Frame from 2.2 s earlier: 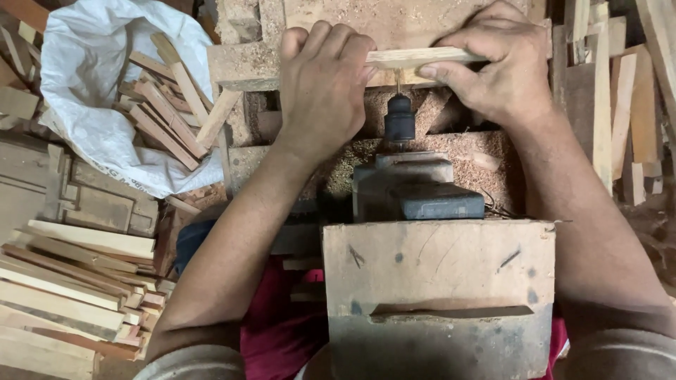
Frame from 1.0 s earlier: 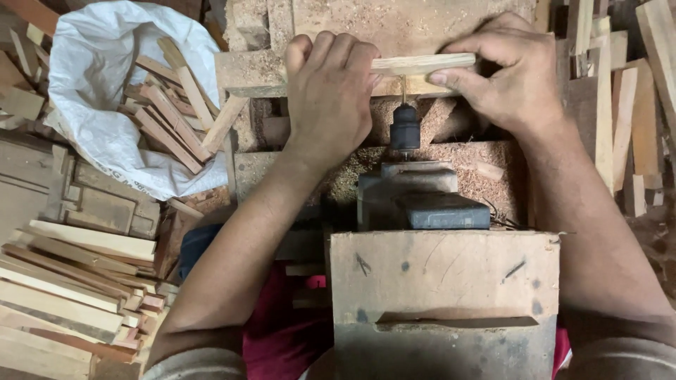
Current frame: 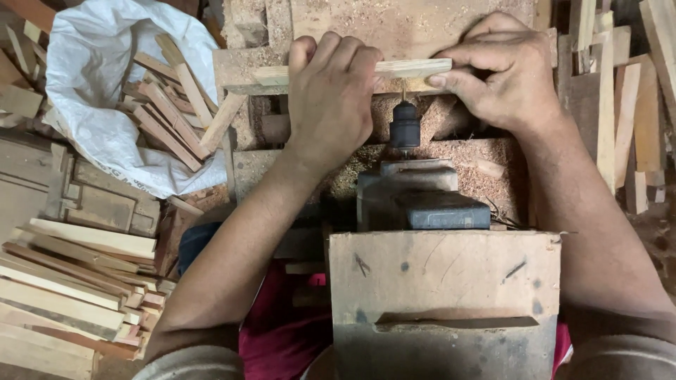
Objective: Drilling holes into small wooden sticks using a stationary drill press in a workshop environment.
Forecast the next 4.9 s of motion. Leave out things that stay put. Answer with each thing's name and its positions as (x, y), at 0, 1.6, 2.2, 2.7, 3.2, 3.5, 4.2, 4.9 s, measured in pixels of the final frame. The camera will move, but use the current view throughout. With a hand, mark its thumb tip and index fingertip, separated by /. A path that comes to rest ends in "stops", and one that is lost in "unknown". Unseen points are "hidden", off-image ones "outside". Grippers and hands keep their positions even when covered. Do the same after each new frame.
short pale wooden stick: (354, 72) (175, 113) hidden hidden hidden hidden (179, 118) (179, 118)
long greenish-tan wooden stick: hidden hidden hidden outside outside outside (574, 31) (448, 53)
left hand: (373, 75)/(375, 60) (162, 120)/(168, 122) (142, 92)/(142, 86) (231, 70)/(214, 39) (236, 86)/(232, 71) (235, 84)/(228, 73) (286, 46)/outside (374, 62)/(363, 43)

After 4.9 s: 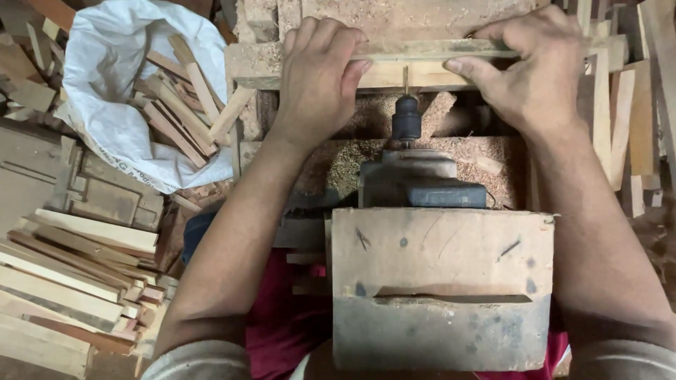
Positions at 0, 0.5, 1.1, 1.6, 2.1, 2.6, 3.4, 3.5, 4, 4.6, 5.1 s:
long greenish-tan wooden stick: (438, 50) (435, 57) (429, 66) (424, 55) (418, 58) (404, 54) (398, 54) (389, 46) (382, 56) (361, 54) (358, 58)
left hand: (369, 57)/(360, 41) (365, 66)/(360, 53) (360, 71)/(358, 64) (372, 59)/(365, 48) (369, 66)/(359, 53) (381, 54)/(372, 23) (362, 57)/(357, 40) (357, 51)/(346, 23) (350, 66)/(343, 50) (384, 56)/(368, 42) (379, 55)/(364, 49)
right hand: (447, 63)/(478, 39) (444, 64)/(470, 49) (444, 77)/(471, 55) (450, 60)/(476, 50) (443, 69)/(474, 50) (432, 60)/(453, 46) (437, 66)/(462, 33) (449, 59)/(474, 34) (450, 64)/(470, 51) (435, 62)/(453, 44) (430, 67)/(450, 53)

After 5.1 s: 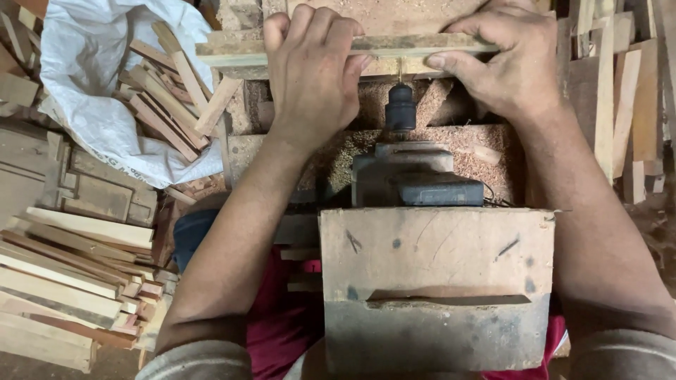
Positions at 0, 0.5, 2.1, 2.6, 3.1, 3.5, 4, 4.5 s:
long greenish-tan wooden stick: (348, 46) (329, 42) (219, 52) (164, 121) (146, 113) (164, 107) stops
left hand: (368, 44)/(353, 37) (324, 53)/(351, 26) (213, 61)/(215, 44) (180, 130)/(173, 141) (168, 118)/(169, 121) (222, 21)/outside (299, 39)/(300, 18) (297, 38)/(299, 18)
right hand: (424, 55)/(445, 38) (436, 37)/(447, 24) (455, 41)/outside unknown

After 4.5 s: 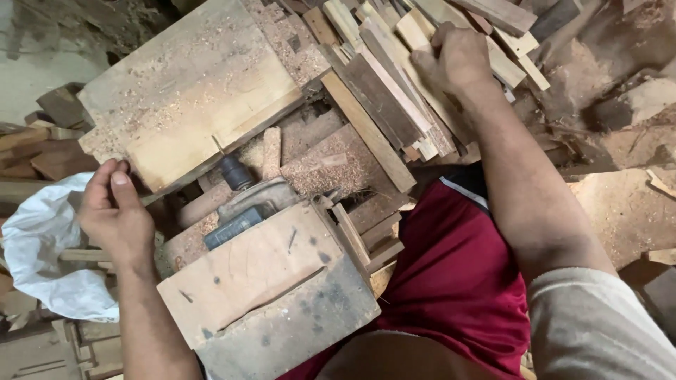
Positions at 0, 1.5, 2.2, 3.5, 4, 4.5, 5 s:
orange-brown wooden stick: (438, 44) (206, 55) (224, 101) (228, 110) (231, 112) (219, 107) (213, 113)
left hand: (116, 175)/(113, 161) (120, 158)/(118, 141) (172, 142)/(169, 130) (177, 150)/(171, 140) (187, 150)/(178, 142) (168, 147)/(162, 120) (172, 147)/(162, 144)
right hand: (415, 57)/(433, 54) (196, 47)/(202, 36) (239, 106)/(241, 88) (249, 110)/(246, 89) (249, 111)/(248, 92) (235, 105)/(235, 95) (235, 110)/(229, 94)

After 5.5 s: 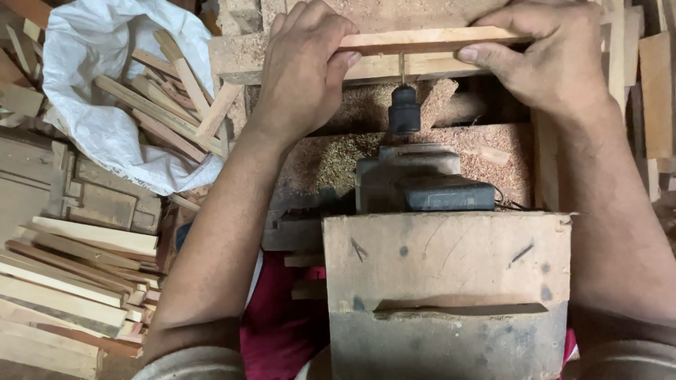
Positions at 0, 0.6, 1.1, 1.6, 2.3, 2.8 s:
orange-brown wooden stick: (433, 39) (428, 39) (415, 41) (410, 47) (392, 43) (381, 38)
left hand: (356, 53)/(352, 45) (341, 56)/(358, 40) (367, 54)/(358, 47) (364, 55)/(358, 55) (363, 50)/(355, 42) (354, 45)/(356, 40)
right hand: (456, 51)/(470, 31) (456, 47)/(471, 28) (433, 51)/(447, 31) (433, 56)/(444, 37) (433, 49)/(445, 30) (435, 45)/(445, 17)

